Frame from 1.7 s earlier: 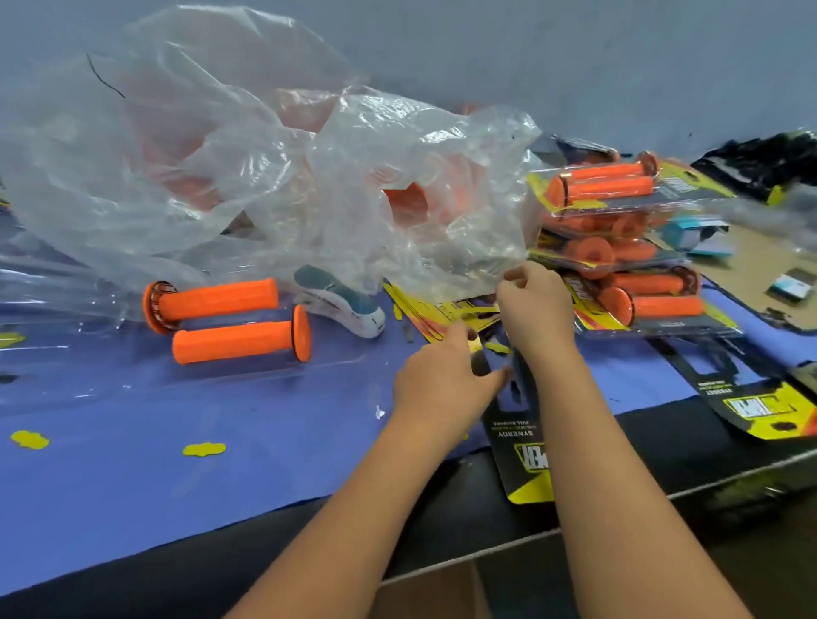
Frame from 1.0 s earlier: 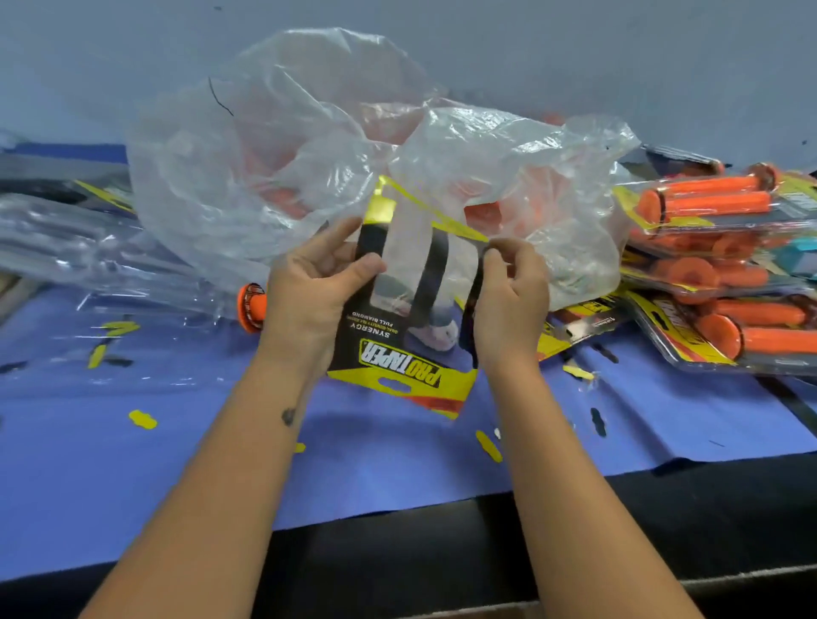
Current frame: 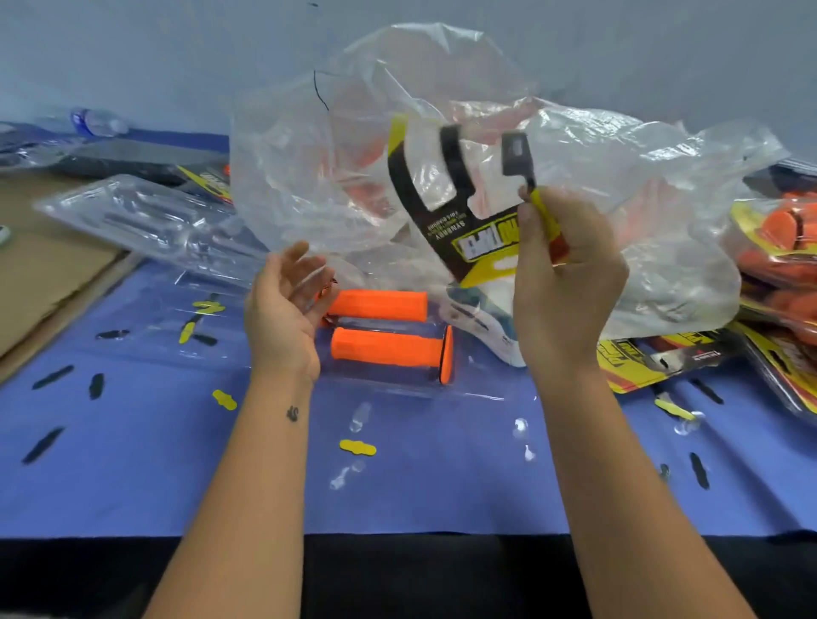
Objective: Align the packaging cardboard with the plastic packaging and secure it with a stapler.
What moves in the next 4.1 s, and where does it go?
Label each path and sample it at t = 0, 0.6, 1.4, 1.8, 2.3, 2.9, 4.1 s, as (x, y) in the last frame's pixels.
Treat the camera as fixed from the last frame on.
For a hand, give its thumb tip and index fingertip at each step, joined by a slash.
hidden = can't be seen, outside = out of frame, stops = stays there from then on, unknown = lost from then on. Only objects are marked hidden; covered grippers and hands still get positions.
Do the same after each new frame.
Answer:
black and yellow packaging card: (472, 204) (381, 324) (381, 325) (407, 325) (402, 336) (404, 335) (427, 325)
clear clamshell with two orange grips: (393, 329) (393, 329) (393, 329) (393, 329) (394, 346) (392, 344) (413, 329)
left hand: (276, 255)/(309, 246) (245, 275)/(252, 276) (306, 289)/(296, 279) (239, 281)/(253, 264) (392, 295)/(397, 285) (351, 286)/(368, 275) (203, 316)/(169, 317)
right hand: (534, 206)/(520, 201) (505, 296)/(492, 270) (482, 306)/(476, 318) (510, 294)/(505, 312) (511, 290)/(516, 291) (475, 325)/(465, 303) (497, 314)/(491, 297)

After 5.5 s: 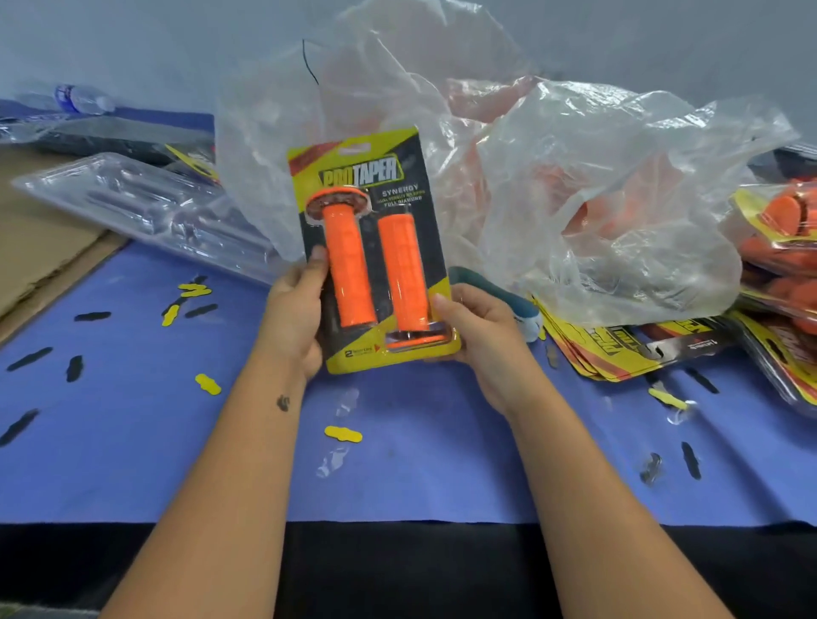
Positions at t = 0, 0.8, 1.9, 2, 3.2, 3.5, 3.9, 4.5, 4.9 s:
black and yellow packaging card: (373, 251) (391, 230) (427, 219) (427, 218) (336, 201) (343, 205) (371, 202) (399, 216) (409, 226)
clear clamshell with two orange grips: (373, 259) (389, 237) (422, 228) (422, 228) (334, 214) (339, 217) (366, 216) (393, 226) (402, 232)
teal and white stapler: (504, 306) (504, 306) (504, 306) (504, 306) (482, 287) (476, 286) (441, 315) (439, 327) (432, 350)
left hand: (321, 247)/(342, 252) (379, 275)/(384, 276) (409, 267)/(419, 274) (409, 268)/(426, 277) (340, 257)/(342, 258) (343, 258)/(347, 256) (357, 257)/(372, 252) (369, 265)/(373, 267) (376, 266)/(381, 263)
right hand: (433, 297)/(420, 308) (415, 304)/(400, 298) (440, 290)/(431, 309) (443, 287)/(436, 308) (484, 263)/(485, 275) (504, 252)/(459, 256) (436, 294)/(414, 298) (423, 292)/(419, 305) (399, 315)/(405, 336)

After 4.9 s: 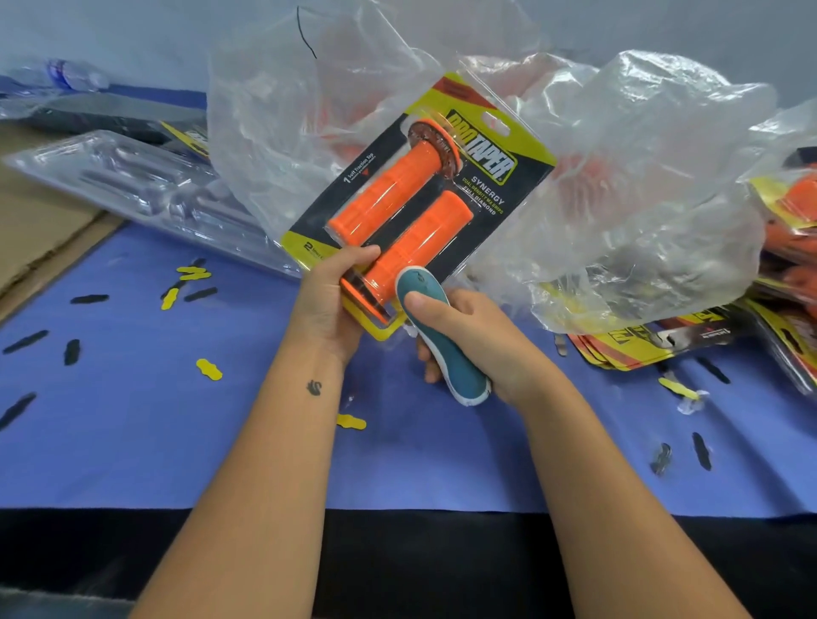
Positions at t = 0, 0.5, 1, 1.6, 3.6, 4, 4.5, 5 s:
black and yellow packaging card: (416, 207) (417, 211) (452, 204) (451, 202) (423, 249) (391, 302) (426, 257) (426, 226)
clear clamshell with two orange grips: (408, 214) (407, 220) (443, 206) (441, 207) (419, 242) (394, 289) (432, 248) (435, 222)
teal and white stapler: (443, 336) (440, 346) (442, 324) (441, 331) (550, 292) (523, 295) (499, 293) (489, 294)
left hand: (381, 249)/(387, 246) (372, 248)/(381, 245) (345, 222)/(391, 221) (426, 255)/(399, 230) (317, 238)/(354, 238) (367, 270)/(360, 230) (309, 231)/(378, 238) (374, 246)/(379, 237)
right hand: (407, 300)/(411, 321) (395, 305)/(409, 337) (418, 268)/(407, 311) (414, 268)/(404, 318) (593, 241)/(546, 238) (545, 237)/(472, 232) (495, 246)/(484, 261) (498, 240)/(471, 234)

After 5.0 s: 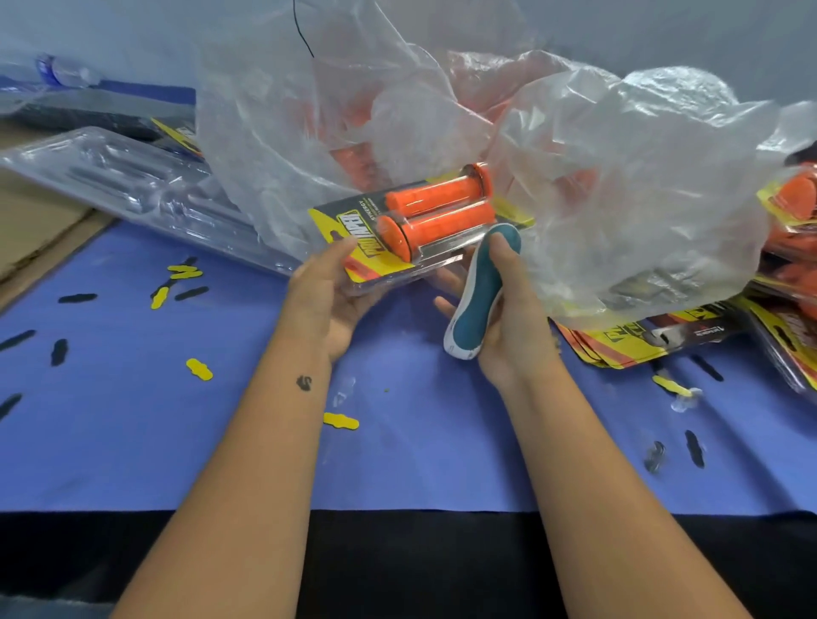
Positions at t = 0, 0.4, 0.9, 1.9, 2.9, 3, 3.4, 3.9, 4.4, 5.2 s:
black and yellow packaging card: (419, 223) (421, 220) (417, 213) (407, 209) (412, 211) stops
clear clamshell with two orange grips: (428, 219) (429, 216) (426, 209) (414, 205) (419, 208) stops
teal and white stapler: (481, 292) (499, 291) (422, 317) (403, 289) (397, 292) (399, 294) (402, 298) (403, 305) stops
left hand: (366, 244)/(371, 234) (383, 262)/(378, 250) (344, 232)/(370, 235) (340, 225)/(351, 257) (342, 231)/(354, 257) (344, 234)/(351, 262) (382, 216)/(388, 261) (378, 230)/(378, 264) (395, 226)/(399, 249) (390, 229)/(394, 249)
right hand: (490, 238)/(464, 232) (517, 235)/(476, 250) (399, 265)/(381, 299) (380, 229)/(351, 270) (375, 239)/(350, 278) (377, 242)/(350, 284) (374, 241)/(356, 263) (363, 237)/(350, 271) (357, 237)/(349, 269) (361, 245)/(357, 272)

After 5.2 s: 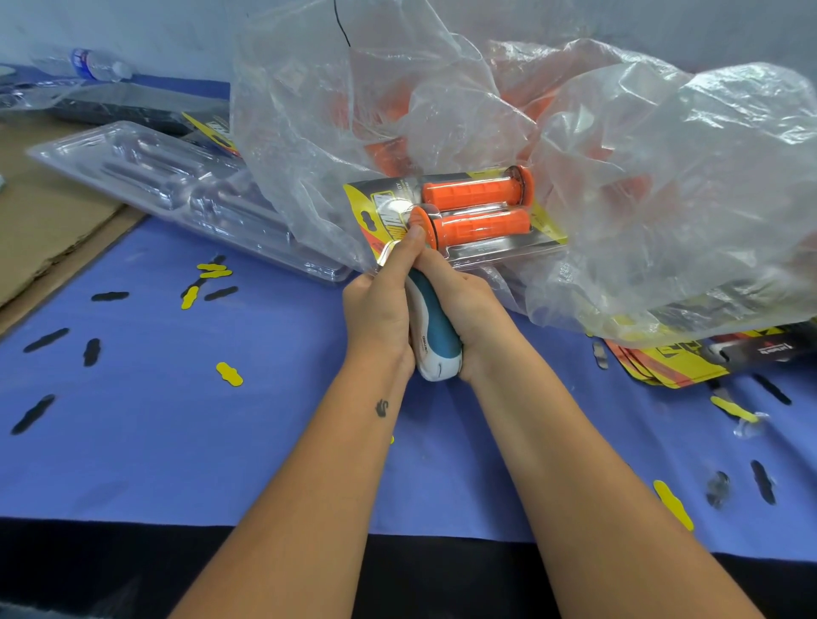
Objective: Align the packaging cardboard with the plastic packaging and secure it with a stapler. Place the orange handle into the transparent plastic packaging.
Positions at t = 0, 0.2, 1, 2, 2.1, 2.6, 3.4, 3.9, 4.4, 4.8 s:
black and yellow packaging card: (454, 216) (455, 215) (456, 217) (457, 216) (457, 217) (457, 219) (445, 214) (412, 194) (719, 135) outside
clear clamshell with two orange grips: (462, 213) (463, 213) (463, 214) (463, 213) (463, 215) (463, 216) (431, 209) (398, 190) (634, 143) outside
teal and white stapler: (434, 315) (435, 316) (431, 316) (460, 332) (461, 342) (472, 346) stops
left hand: (429, 232)/(433, 254) (428, 234)/(431, 254) (432, 233)/(431, 246) (381, 241)/(410, 245) (378, 239)/(408, 240) (431, 263)/(425, 253) (379, 235)/(360, 244) (348, 208)/(340, 216) (633, 113)/(631, 130) outside
right hand: (398, 248)/(390, 276) (398, 251)/(391, 276) (397, 248)/(393, 278) (427, 292)/(413, 322) (431, 311)/(415, 336) (477, 246)/(463, 257) (606, 219)/(524, 194) (492, 222)/(490, 208) outside outside

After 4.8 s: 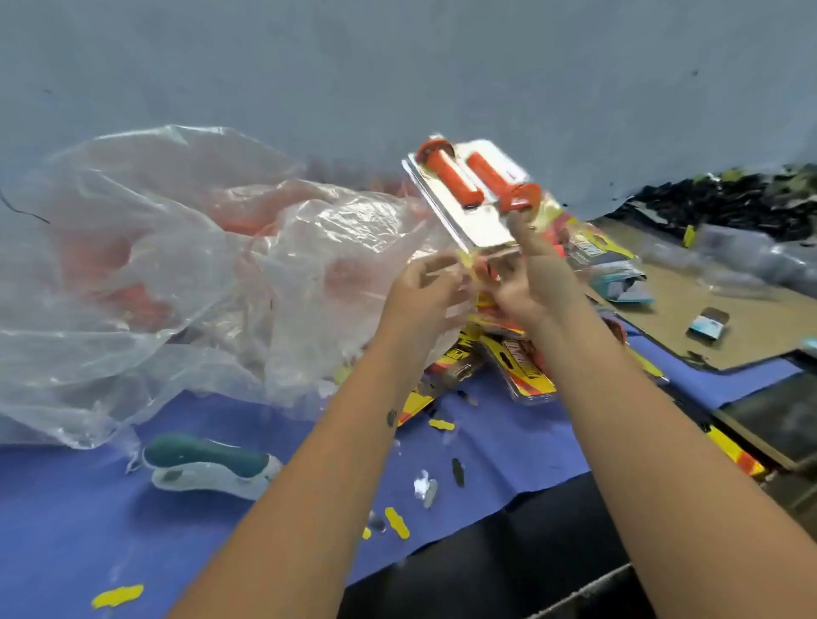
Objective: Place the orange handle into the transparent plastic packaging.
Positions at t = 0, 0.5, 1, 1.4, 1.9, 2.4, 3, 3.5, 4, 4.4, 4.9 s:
black and yellow packaging card: (475, 194) (475, 225) (475, 225) hidden hidden hidden hidden hidden hidden hidden hidden
clear clamshell with two orange grips: (475, 191) (474, 218) (474, 218) (474, 218) (474, 218) (474, 218) hidden hidden hidden hidden hidden
left hand: (457, 276)/(457, 260) (360, 342)/(377, 330) (65, 411)/(87, 396) (5, 433)/(28, 418) (66, 415)/(46, 396) (45, 424)/(24, 397) (64, 418)/(47, 422) (127, 430)/(65, 458) (64, 392)/(31, 458) (38, 385)/outside (79, 408)/(69, 407)
right hand: (503, 217)/(493, 227) (365, 329)/(367, 299) (70, 431)/(44, 403) (111, 425)/(106, 369) (123, 418)/(93, 378) (93, 442)/(89, 393) (105, 415)/(126, 352) (126, 399)/(139, 352) (118, 400)/(132, 373) (71, 435)/(98, 384) (115, 401)/(131, 372)

